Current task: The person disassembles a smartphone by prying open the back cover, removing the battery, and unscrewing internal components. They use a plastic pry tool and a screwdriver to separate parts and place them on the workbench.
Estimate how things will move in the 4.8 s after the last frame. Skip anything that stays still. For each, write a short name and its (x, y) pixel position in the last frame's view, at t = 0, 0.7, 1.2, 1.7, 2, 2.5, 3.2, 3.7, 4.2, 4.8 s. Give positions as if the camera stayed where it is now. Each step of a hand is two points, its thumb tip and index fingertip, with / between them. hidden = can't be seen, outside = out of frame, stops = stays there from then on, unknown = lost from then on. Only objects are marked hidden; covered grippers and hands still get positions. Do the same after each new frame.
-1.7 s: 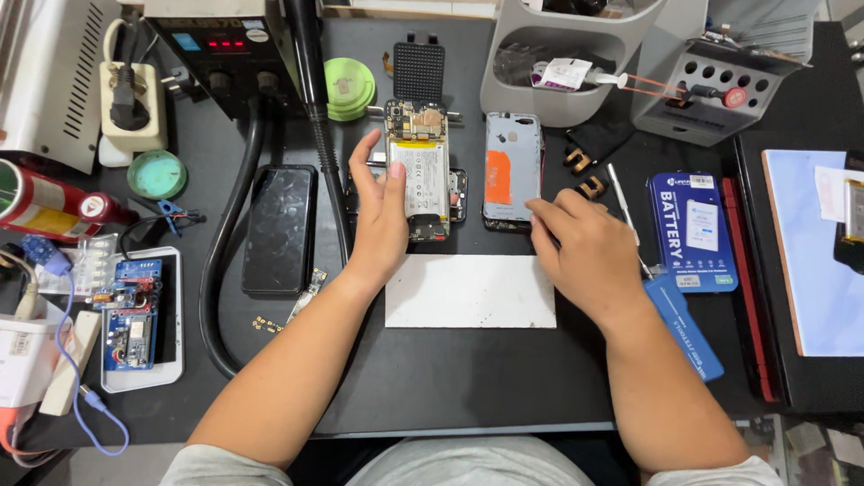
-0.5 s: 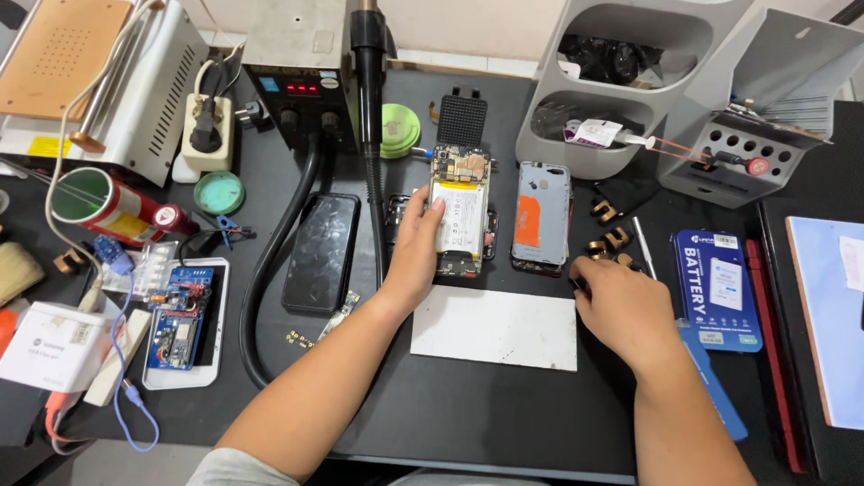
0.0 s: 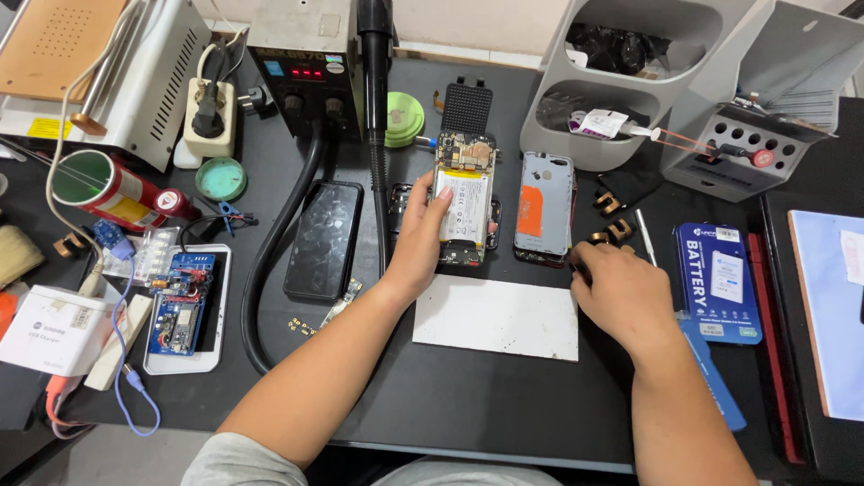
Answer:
opened smartphone with exposed battery: (463, 198) (468, 201) (473, 202) (476, 204) (475, 203) (478, 205) (492, 209) stops
small black phone speaker module: (459, 250) (461, 252) (464, 255) (465, 256) (465, 255) (465, 256) (478, 266) stops
left hand: (448, 192)/(454, 171) (454, 195)/(457, 169) (459, 198)/(464, 170) (462, 199)/(468, 171) (462, 200)/(465, 170) (462, 200)/(466, 170) (471, 215)/(480, 174) (485, 229)/(480, 178) stops
right hand: (577, 274)/(579, 261) (545, 255)/(557, 250) (542, 252)/(555, 248) (545, 252)/(556, 250) (543, 253)/(555, 249) (543, 253)/(555, 250) (512, 272)/(528, 246) (499, 274)/(505, 267) (499, 279)/(505, 272) (495, 282)/(497, 264)

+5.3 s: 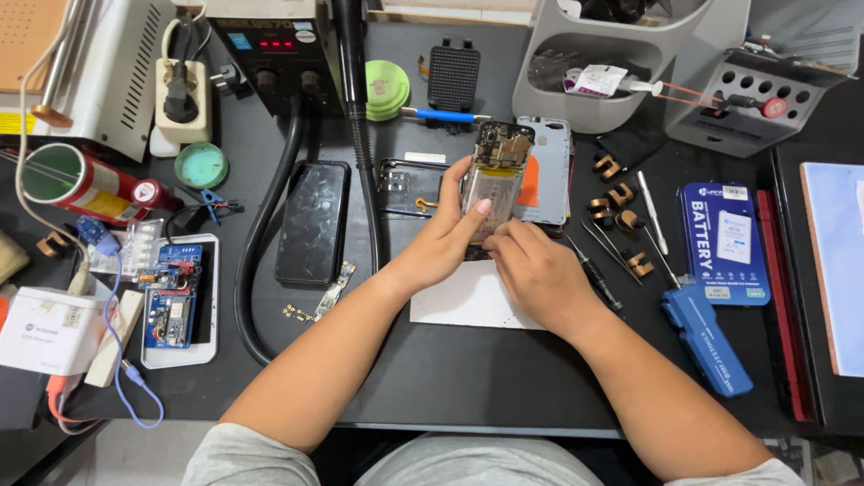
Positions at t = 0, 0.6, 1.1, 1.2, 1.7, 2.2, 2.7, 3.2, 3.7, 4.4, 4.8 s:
opened smartphone with exposed battery: (494, 189) (472, 183) (468, 187) (470, 186) (450, 156) (439, 150) (460, 154) (466, 155) (476, 161) stops
black precision screwdriver: (595, 277) (595, 277) (595, 277) (595, 277) (595, 277) (590, 250) (519, 244) (516, 248) (516, 242) (518, 248) (509, 245)
left hand: (485, 203)/(477, 159) (464, 182)/(459, 148) (457, 177)/(458, 154) (456, 176)/(459, 152) (463, 214)/(439, 126) (456, 199)/(418, 120) (466, 202)/(438, 125) (471, 205)/(446, 129) (476, 211)/(458, 134) stops
right hand: (495, 258)/(491, 248) (493, 256)/(500, 228) (499, 253)/(499, 241) (497, 252)/(498, 240) (571, 244)/(599, 238) (590, 265)/(599, 247) (517, 252)/(523, 229) (512, 256)/(516, 235) (510, 256)/(518, 226) (508, 245)/(520, 223) (505, 250)/(515, 224)

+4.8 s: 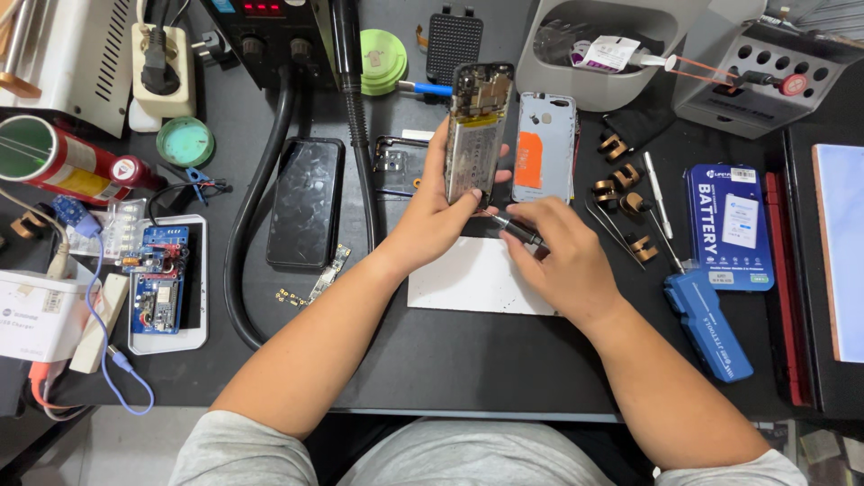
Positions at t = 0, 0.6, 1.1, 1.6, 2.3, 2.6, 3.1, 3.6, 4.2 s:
opened smartphone with exposed battery: (477, 139) (472, 136) (463, 139) (478, 157) (499, 171) (501, 174) (499, 170) (490, 165) (488, 162)
black precision screwdriver: (517, 231) (520, 231) (525, 217) (523, 243) (509, 248) (514, 257) (497, 269) (511, 263) (538, 230)
small black phone speaker module: hidden hidden hidden (477, 218) (488, 233) (483, 234) (481, 232) (487, 213) (490, 213)
left hand: (475, 192)/(457, 112) (473, 190)/(453, 109) (470, 185)/(443, 106) (470, 167)/(465, 121) (492, 187)/(489, 135) (472, 169)/(496, 133) (450, 157)/(505, 130) (444, 150)/(488, 126) (459, 155)/(482, 126)
right hand: (505, 233)/(515, 206) (506, 236)/(517, 213) (521, 226)/(528, 204) (492, 236)/(522, 238) (495, 248)/(513, 236) (494, 252)/(516, 241) (496, 252)/(512, 246) (498, 237)/(518, 239) (503, 224)/(532, 230)

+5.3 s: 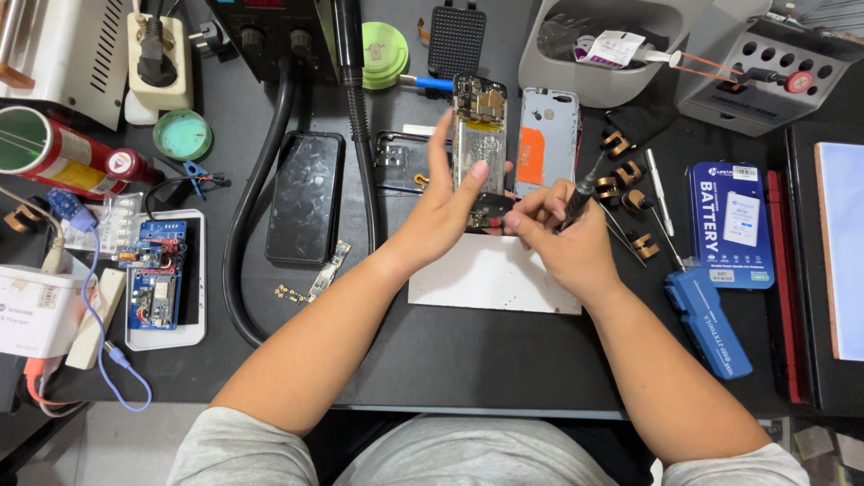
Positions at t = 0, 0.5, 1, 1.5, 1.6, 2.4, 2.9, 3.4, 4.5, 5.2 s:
opened smartphone with exposed battery: (479, 153) (494, 155) (496, 154) (506, 153) (509, 153) (514, 157) (506, 154) (503, 154) (480, 136) (458, 129)
black precision screwdriver: (579, 198) (596, 193) (564, 202) (576, 196) (583, 193) (596, 187) (596, 190) (577, 221) (581, 216) (548, 363)
small black phone speaker module: (493, 207) (514, 186) (511, 191) (525, 195) (523, 196) (524, 200) (512, 191) (510, 189) (493, 165) (464, 139)
left hand: (480, 163)/(455, 111) (509, 198)/(507, 174) (503, 198)/(506, 186) (502, 209)/(509, 192) (502, 212)/(511, 191) (503, 212)/(515, 195) (499, 204)/(508, 187) (502, 196)/(507, 188) (490, 176)/(489, 169) (468, 145)/(465, 145)
right hand: (514, 216)/(555, 218) (533, 197)/(566, 206) (518, 204)/(553, 210) (526, 201)/(560, 202) (529, 199)/(564, 199) (538, 198)/(569, 201) (531, 201)/(568, 198) (529, 202)/(567, 209) (536, 191)/(546, 201) (526, 373)/(521, 362)

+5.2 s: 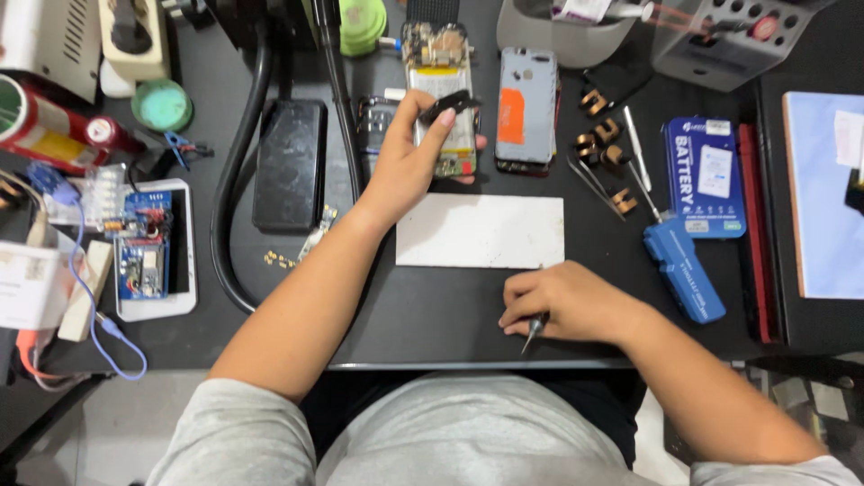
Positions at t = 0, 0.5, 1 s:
black precision screwdriver: (536, 325) (525, 225) (573, 161)
small black phone speaker module: (447, 107) (448, 108) (475, 129)
left hand: (451, 113)/(448, 114) (454, 115)/(454, 115) (478, 141)/(477, 138)
right hand: (515, 336)/(511, 326) (522, 233)/(514, 220) (529, 153)/(533, 134)

